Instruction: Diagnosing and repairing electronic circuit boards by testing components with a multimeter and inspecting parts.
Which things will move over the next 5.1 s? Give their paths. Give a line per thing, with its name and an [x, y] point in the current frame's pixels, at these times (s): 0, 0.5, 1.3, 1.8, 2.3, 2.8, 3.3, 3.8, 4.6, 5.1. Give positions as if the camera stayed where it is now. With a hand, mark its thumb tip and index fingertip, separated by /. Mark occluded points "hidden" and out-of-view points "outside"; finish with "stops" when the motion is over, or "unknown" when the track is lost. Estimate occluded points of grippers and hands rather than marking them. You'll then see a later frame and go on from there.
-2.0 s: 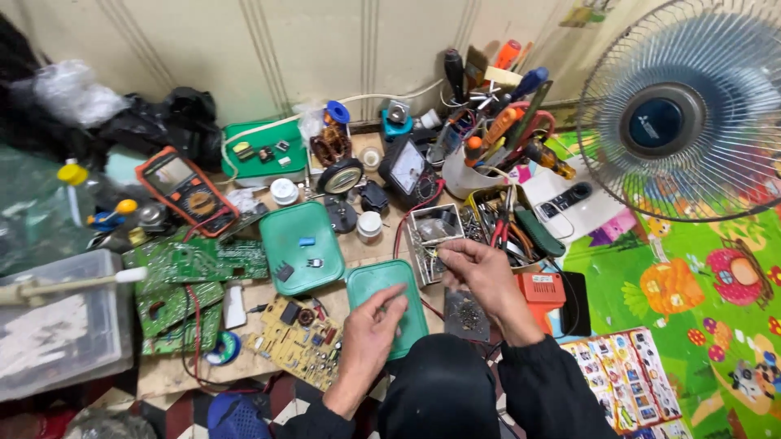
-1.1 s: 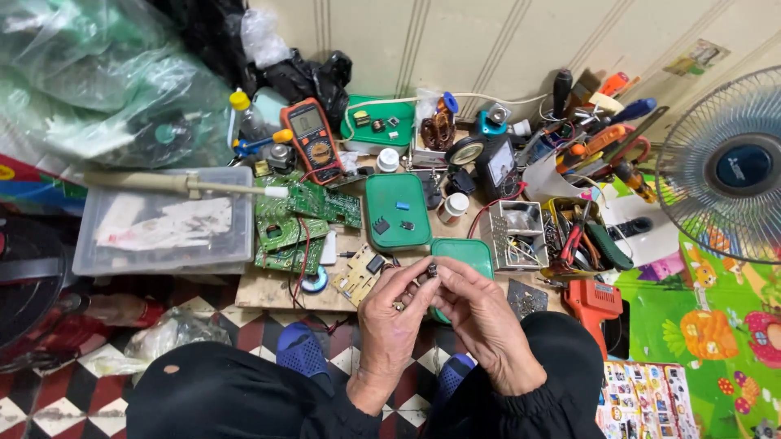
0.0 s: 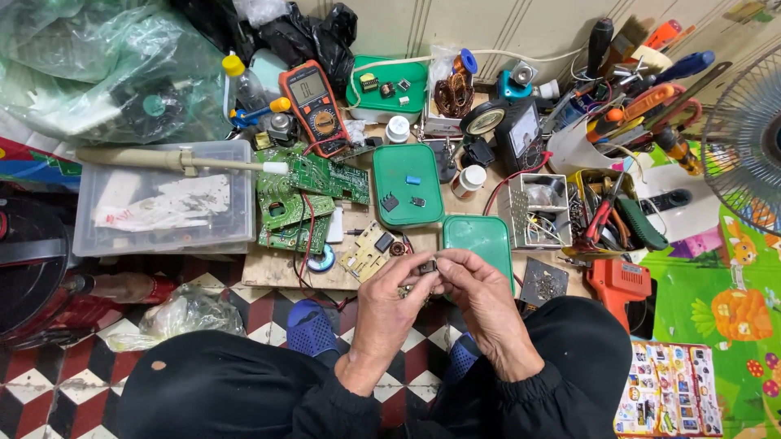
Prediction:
small black transistor: [427, 266] [417, 268] [357, 229] [318, 161] [388, 128] [393, 129] [394, 126] [398, 123] [403, 127] [388, 124]
black headlamp with orange rim: hidden hidden hidden hidden hidden hidden hidden hidden [591, 117] [456, 127]
magnifying glass on a stand: [484, 118] [484, 118] [482, 104] [480, 106] [486, 107] [483, 100] [501, 85] stops
left hand: [434, 282]/[431, 254] [417, 266]/[417, 256] [361, 239]/[353, 223] [302, 161]/[312, 150] [392, 138]/[383, 119] [394, 135]/[391, 125] [394, 138]/[393, 118] [401, 137]/[398, 114] [405, 139]/[397, 114] [388, 140]/[391, 114]
right hand: [446, 264]/[437, 257] [431, 265]/[421, 269] [460, 145]/[463, 136] [484, 150]/[478, 137] [481, 146]/[491, 142] [467, 156]/[472, 163] [474, 144]/[492, 146] [483, 144]/[490, 142] [622, 114]/[605, 109] [445, 151]/[472, 100]

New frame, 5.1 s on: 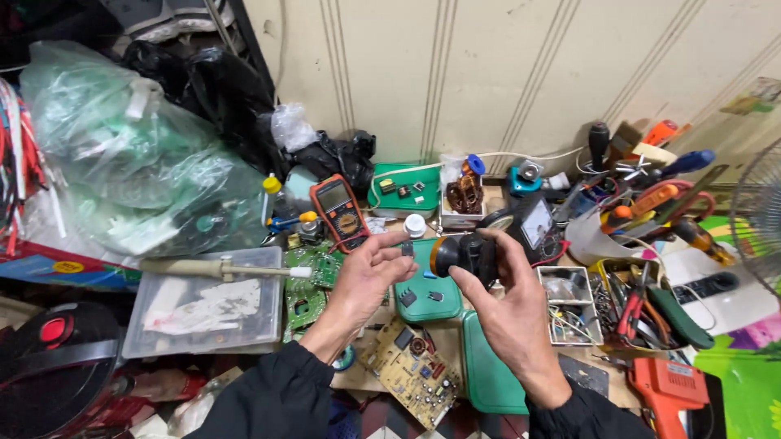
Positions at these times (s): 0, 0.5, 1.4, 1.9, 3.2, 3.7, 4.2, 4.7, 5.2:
small black transistor: [406, 249] [410, 245] [406, 251] [407, 252] [404, 255] [404, 257] [402, 258] [409, 270] [417, 271]
black headlamp with orange rim: [465, 257] [475, 287] [463, 300] [463, 301] [458, 302] [465, 296] [463, 293] [500, 280] [604, 284]
left hand: [406, 265]/[409, 238] [410, 262]/[411, 238] [406, 272]/[409, 243] [406, 273]/[410, 245] [402, 271]/[407, 247] [401, 271]/[404, 248] [398, 274]/[404, 249] [410, 283]/[411, 268] [441, 287]/[441, 267]
right hand: [456, 279]/[477, 232] [457, 299]/[500, 246] [447, 305]/[486, 259] [446, 307]/[482, 260] [441, 309]/[476, 262] [449, 300]/[487, 254] [449, 300]/[482, 250] [483, 281]/[516, 240] [587, 286]/[630, 246]

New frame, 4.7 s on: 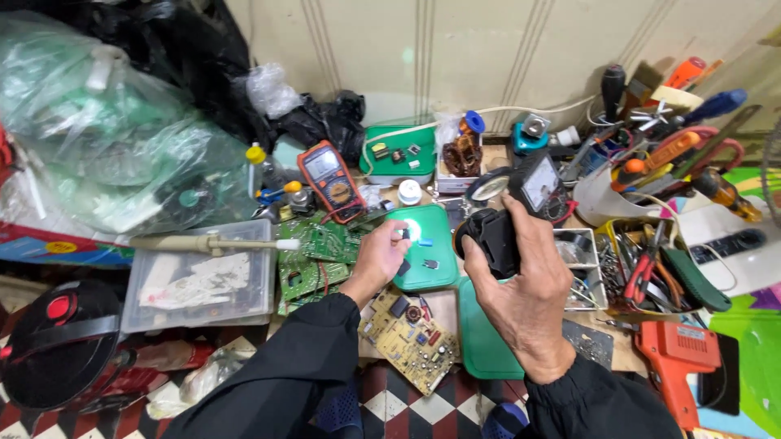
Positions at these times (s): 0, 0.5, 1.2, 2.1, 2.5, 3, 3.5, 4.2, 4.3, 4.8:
black headlamp with orange rim: [489, 241] [609, 242] [704, 292] [702, 306] [695, 305] [678, 304] [684, 305] [690, 305] stops
left hand: [405, 246]/[406, 230] [437, 249]/[436, 228] [570, 297]/[585, 287] [581, 287]/[577, 283] [585, 270]/[593, 257] [591, 270]/[592, 258] [567, 293]/[579, 281] [558, 271]/[557, 274] stops
right hand: [472, 244]/[508, 196] [589, 244]/[642, 196] [686, 294]/[718, 273] [688, 309]/[716, 293] [680, 309]/[704, 293] [667, 312]/[689, 289] [672, 313]/[698, 292] [680, 311]/[706, 294] [681, 310]/[707, 293] [683, 309]/[713, 290]

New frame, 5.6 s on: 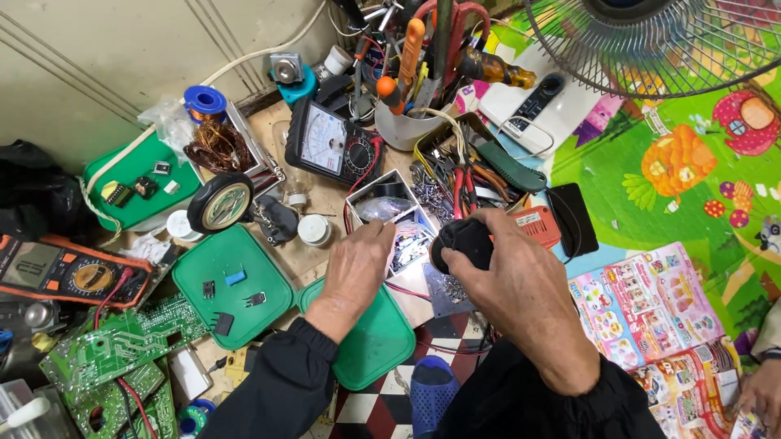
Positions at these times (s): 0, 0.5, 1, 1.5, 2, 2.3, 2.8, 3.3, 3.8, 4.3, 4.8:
black headlamp with orange rim: [463, 245] [461, 248] [467, 249] [467, 253] [467, 253] [466, 251] [470, 256] [457, 257] [352, 328] outside outside
small dark three-legged component: hidden hidden hidden hidden hidden hidden hidden [389, 288] [298, 376] [231, 426] outside
left hand: [381, 245]/[384, 237] [391, 262]/[385, 271] [389, 258]/[387, 263] [392, 262]/[387, 263] [405, 253]/[400, 255] [394, 254]/[395, 260] [388, 268]/[398, 265] [381, 291]/[376, 285] [294, 407]/[299, 360] outside/[222, 415] outside/[198, 418]
right hand: [450, 259]/[477, 222] [448, 261]/[477, 221] [455, 264]/[480, 224] [457, 265]/[482, 225] [457, 266]/[480, 230] [457, 267]/[476, 227] [461, 270]/[481, 230] [446, 269]/[470, 230] [343, 351]/[367, 286] outside outside

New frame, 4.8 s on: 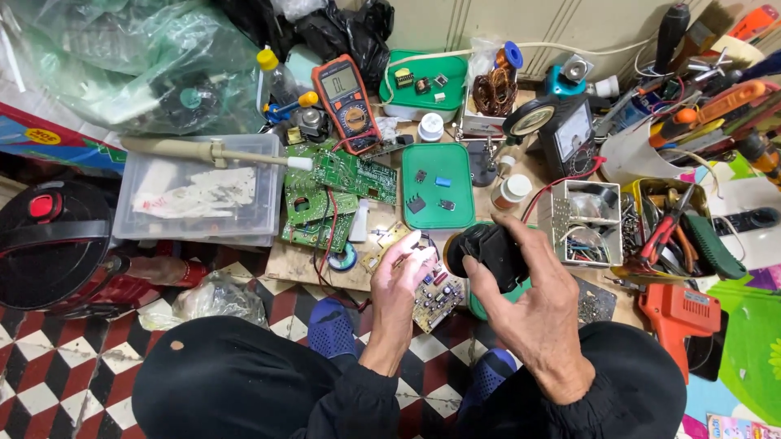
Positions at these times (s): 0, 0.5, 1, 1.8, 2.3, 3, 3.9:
black headlamp with orange rim: [486, 255] [481, 254] [480, 258] [478, 256] [555, 251] [643, 251] hidden
small dark three-legged component: [417, 249] [418, 248] [417, 247] [414, 246] [419, 238] [398, 258] [365, 260]
left hand: [417, 258]/[419, 235] [415, 258]/[418, 236] [412, 259]/[413, 235] [413, 257]/[413, 236] [414, 246]/[412, 228] [392, 265]/[389, 247] [356, 261]/[357, 243]
right hand: [473, 270]/[498, 220] [470, 271]/[501, 219] [467, 276]/[491, 223] [464, 274]/[488, 221] [542, 265]/[574, 229] [643, 249]/[664, 240] [594, 232]/[621, 168]

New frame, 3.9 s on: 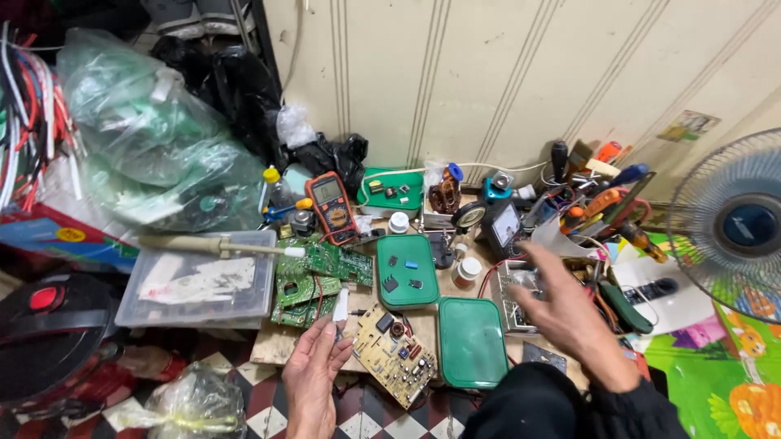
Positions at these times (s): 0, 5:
small silver metal motor: [500, 182] [437, 140]
right hand: [512, 289]/[521, 242] [439, 148]/[434, 128]

